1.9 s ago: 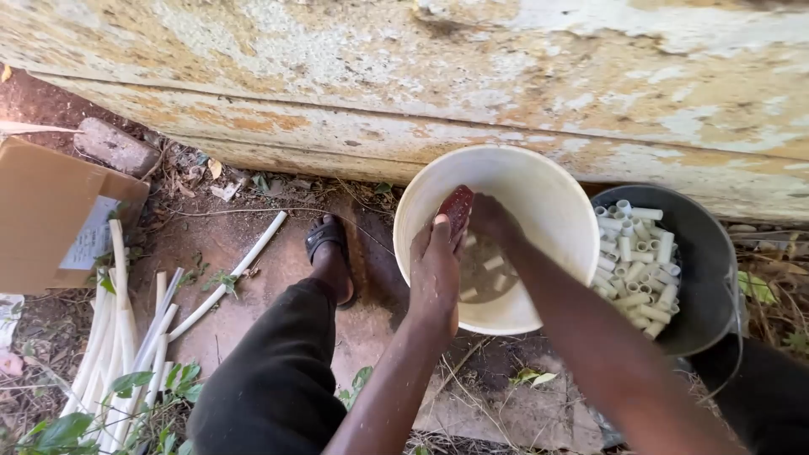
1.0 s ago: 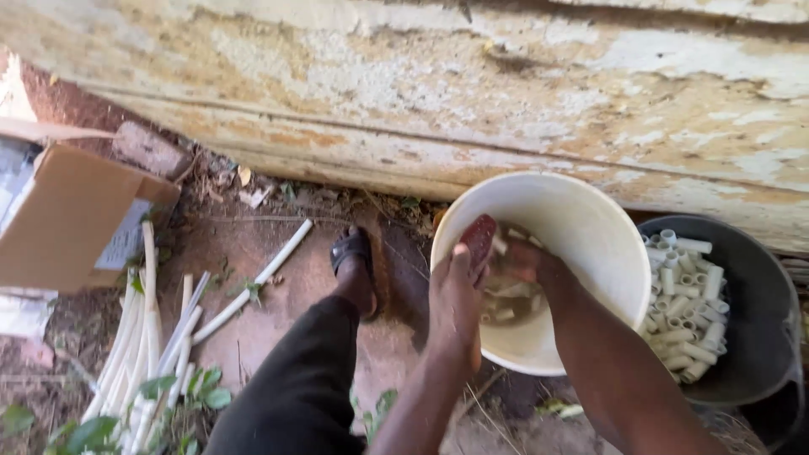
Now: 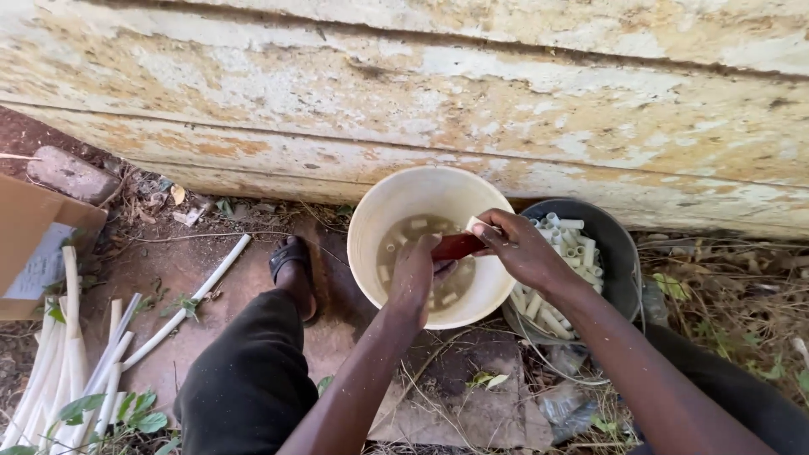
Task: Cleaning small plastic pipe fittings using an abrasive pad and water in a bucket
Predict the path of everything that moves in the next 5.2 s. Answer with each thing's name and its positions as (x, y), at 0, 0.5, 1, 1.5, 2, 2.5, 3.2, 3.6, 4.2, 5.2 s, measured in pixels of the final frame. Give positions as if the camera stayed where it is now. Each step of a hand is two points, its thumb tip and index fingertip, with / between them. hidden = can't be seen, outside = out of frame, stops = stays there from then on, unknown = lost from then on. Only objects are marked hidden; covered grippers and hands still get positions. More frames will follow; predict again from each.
dark red abrasive pad: (456, 246) (444, 229) (446, 226) (448, 221) (447, 218) (453, 221) (448, 215) (456, 215) (451, 216) (462, 215)
short white pipe fitting: (479, 227) (479, 222) (468, 220) (476, 215) (482, 213) (471, 218) (485, 211) (481, 212) (491, 203) (490, 208)
left hand: (437, 233)/(436, 243) (439, 228)/(440, 229) (441, 222)/(454, 224) (437, 225)/(451, 218) (431, 218)/(435, 217) (441, 222)/(446, 218) (435, 219)/(434, 219) (440, 220)/(443, 219) (431, 220)/(441, 216) (448, 227)/(453, 220)
right hand: (482, 226)/(472, 230) (472, 226)/(468, 211) (461, 225)/(462, 205) (468, 224)/(466, 211) (479, 224)/(477, 200) (472, 220)/(471, 205) (487, 215)/(481, 201) (482, 212)/(477, 210) (491, 202)/(487, 200) (494, 202)/(489, 201)

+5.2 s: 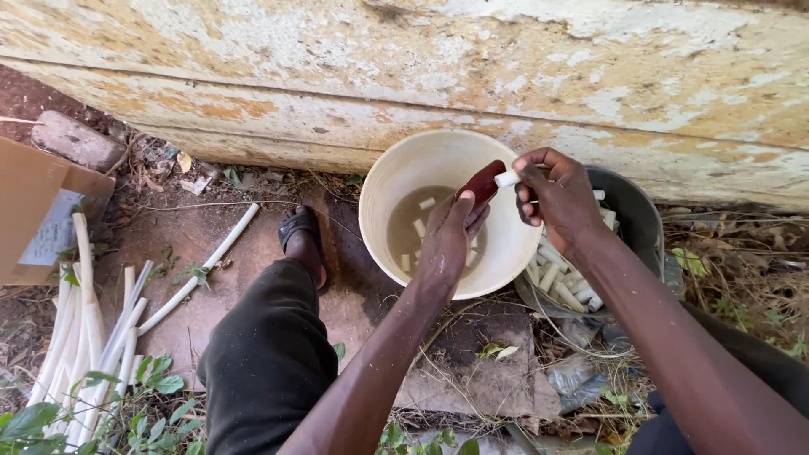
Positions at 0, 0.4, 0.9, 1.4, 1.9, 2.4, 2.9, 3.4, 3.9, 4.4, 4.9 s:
dark red abrasive pad: (480, 185) (465, 178) (463, 181) (467, 187) (457, 180) (459, 180) (458, 178) (457, 173) (460, 179) (470, 186) (461, 187)
short white pipe fitting: (511, 177) (507, 177) (485, 176) (490, 179) (482, 187) (494, 178) (494, 179) (473, 197) (480, 192) (485, 193) (490, 179)
left hand: (465, 196)/(470, 191) (448, 185)/(452, 183) (448, 183)/(448, 187) (444, 186)/(456, 187) (434, 188)/(451, 173) (440, 180)/(444, 185) (447, 175)/(448, 180) (456, 172)/(475, 178) (456, 183)/(472, 174) (453, 192)/(467, 190) (435, 186)/(449, 187)
right hand: (516, 170)/(510, 170) (516, 165)/(514, 161) (489, 186)/(482, 164) (485, 188)/(483, 169) (484, 196)/(483, 182) (494, 187)/(494, 168) (497, 183)/(490, 170) (476, 202)/(468, 190) (476, 201)/(472, 183) (482, 197)/(479, 180) (494, 182)/(489, 169)

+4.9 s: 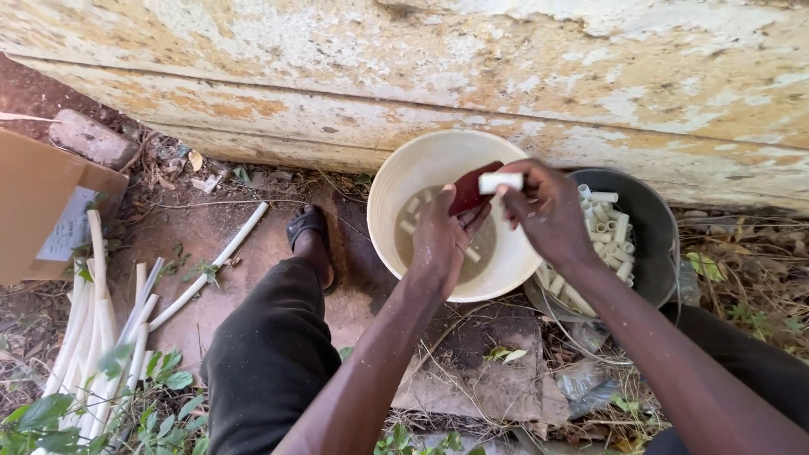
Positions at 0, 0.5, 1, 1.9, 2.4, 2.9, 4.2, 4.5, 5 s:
dark red abrasive pad: (471, 190) (486, 191) (411, 186) (442, 202) (437, 203) (458, 208) (451, 208) (452, 209) (443, 210)
short white pipe fitting: (501, 182) (510, 179) (546, 187) (602, 199) hidden hidden hidden hidden hidden
left hand: (445, 188)/(459, 189) (472, 194)/(472, 193) (392, 178)/(396, 197) (427, 193)/(432, 203) (419, 191)/(423, 202) (440, 193)/(443, 206) (434, 193)/(433, 204) (437, 193)/(433, 206) (424, 199)/(429, 211)
right hand: (505, 185)/(500, 172) (512, 188)/(511, 176) (453, 217)/(449, 202) (578, 196)/(581, 195) (566, 224)/(571, 227) (545, 259)/(554, 258) (529, 274)/(534, 266) (564, 247)/(575, 233) (573, 229)/(583, 225)

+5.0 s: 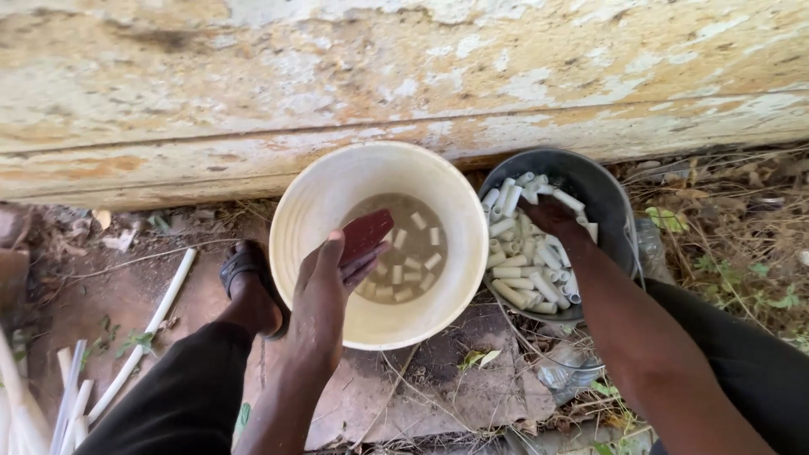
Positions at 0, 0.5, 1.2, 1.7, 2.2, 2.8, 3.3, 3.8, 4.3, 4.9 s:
dark red abrasive pad: (364, 235) (386, 225) (384, 229) (377, 232) (376, 234) (363, 225) (358, 222) (310, 223) (314, 222) (336, 248)
left hand: (332, 232)/(352, 236) (352, 224)/(364, 229) (354, 226)/(367, 228) (347, 215)/(349, 226) (348, 223)/(354, 234) (333, 217)/(352, 221) (325, 217)/(348, 217) (278, 208)/(322, 216) (274, 208)/(313, 215) (300, 248)/(329, 238)
right hand: (532, 200)/(542, 192) (521, 206)/(525, 209) (501, 256)/(512, 237) (519, 227)/(516, 224) (502, 257)/(513, 239) (509, 249)/(496, 238) (469, 205)/(460, 203) (446, 216)/(434, 209) (395, 248)/(401, 239) (392, 243)/(395, 236)

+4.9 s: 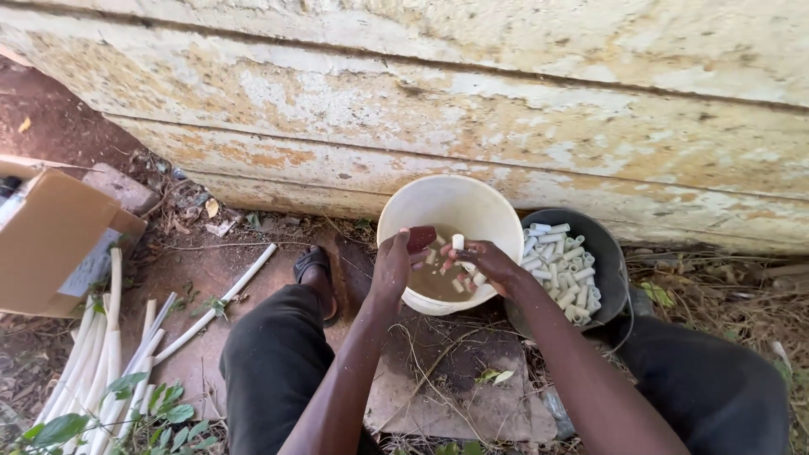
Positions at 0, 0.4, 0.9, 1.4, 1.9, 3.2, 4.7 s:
dark red abrasive pad: (418, 239) (415, 263) (417, 259) (424, 270) (452, 340) (472, 327) (461, 315)
handful of white pipe fittings: (465, 258) (471, 241) (460, 195) (486, 238) (516, 341) (523, 321) (481, 347)
left hand: (402, 230)/(411, 235) (395, 255)/(414, 254) (392, 255)/(413, 251) (401, 265)/(421, 260) (429, 345)/(450, 322) (451, 333)/(458, 316) (451, 329)/(460, 309)
right hand: (445, 255)/(445, 253) (458, 222)/(452, 226) (453, 185)/(450, 192) (501, 226)/(481, 205) (527, 308)/(503, 311) (519, 308)/(518, 299) (472, 341)/(477, 332)

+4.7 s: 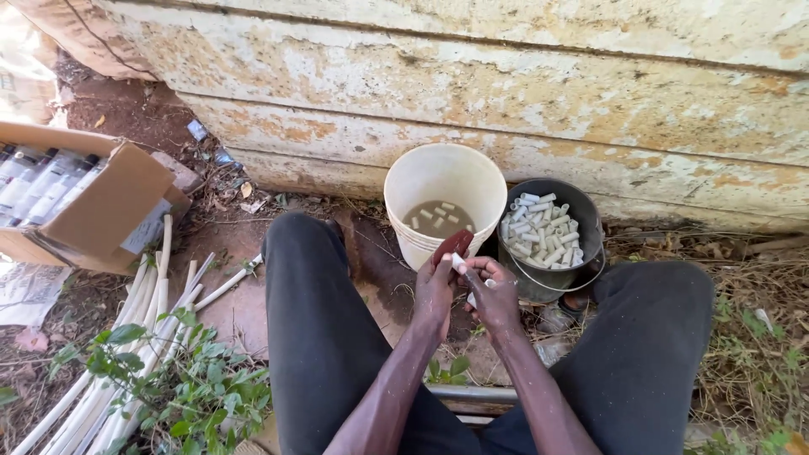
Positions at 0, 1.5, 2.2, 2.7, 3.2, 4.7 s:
dark red abrasive pad: (453, 248) (467, 249) (470, 253) (461, 254) (462, 252) (453, 246)
handful of white pipe fittings: (469, 276) (488, 265) (479, 273) (472, 282) (489, 267) (480, 265)
right hand: (462, 268)/(467, 265) (472, 270)/(474, 265) (480, 262)/(474, 261) (471, 265)/(466, 269) (480, 260)/(485, 249) (471, 262)/(479, 247)

